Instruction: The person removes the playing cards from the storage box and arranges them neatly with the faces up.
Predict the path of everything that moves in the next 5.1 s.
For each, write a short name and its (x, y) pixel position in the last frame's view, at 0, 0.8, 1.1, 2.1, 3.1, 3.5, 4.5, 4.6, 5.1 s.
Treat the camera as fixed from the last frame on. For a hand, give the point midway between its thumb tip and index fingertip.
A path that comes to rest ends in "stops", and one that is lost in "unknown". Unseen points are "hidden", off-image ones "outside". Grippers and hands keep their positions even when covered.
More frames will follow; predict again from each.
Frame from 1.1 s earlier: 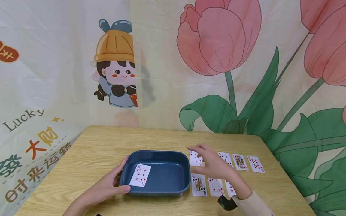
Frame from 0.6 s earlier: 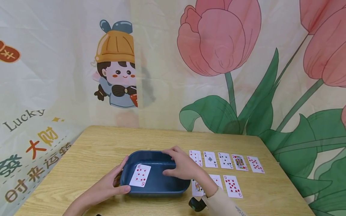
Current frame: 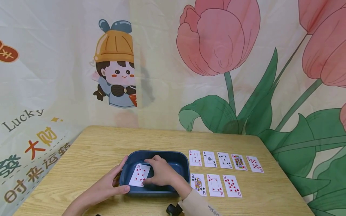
six of diamonds playing card: (139, 175) (141, 175) (142, 175) (157, 169) (229, 166) (242, 175) (249, 185) stops
right hand: (136, 170) (136, 173) (138, 173) (151, 167) (220, 166) (232, 174) (239, 183) stops

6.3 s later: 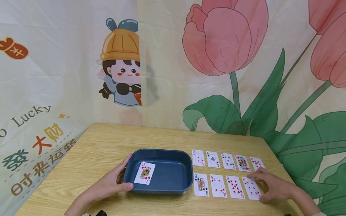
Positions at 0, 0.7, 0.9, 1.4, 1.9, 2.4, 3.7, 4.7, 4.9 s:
jack of hearts playing card: (145, 173) (145, 173) (145, 173) (145, 173) (145, 173) (146, 172) (151, 171) (196, 155) (212, 155)
right hand: (242, 186) (201, 162) (180, 157) (146, 163) (139, 169) (141, 170) (144, 170) (187, 154) (203, 153)

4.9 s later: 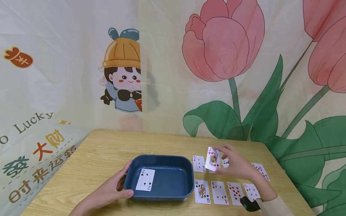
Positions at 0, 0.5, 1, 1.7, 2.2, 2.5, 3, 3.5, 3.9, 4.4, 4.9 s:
jack of hearts playing card: (213, 160) (247, 167) (267, 182) (271, 193) (271, 195) stops
right hand: (204, 159) (235, 166) (256, 180) (260, 190) (260, 193) (259, 193) (258, 190) (222, 170) (178, 163) (153, 166) (141, 171)

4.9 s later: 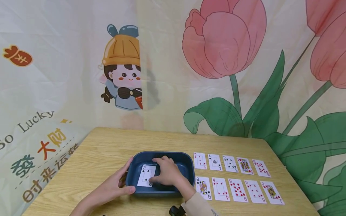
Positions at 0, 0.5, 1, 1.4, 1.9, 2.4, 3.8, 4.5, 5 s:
two of spades playing card: (146, 176) (147, 176) (146, 176) (147, 176) (155, 173) (196, 165) (284, 185) (288, 192) (289, 193)
right hand: (143, 168) (141, 173) (141, 174) (142, 174) (149, 171) (187, 164) (272, 182) (274, 189) (277, 190)

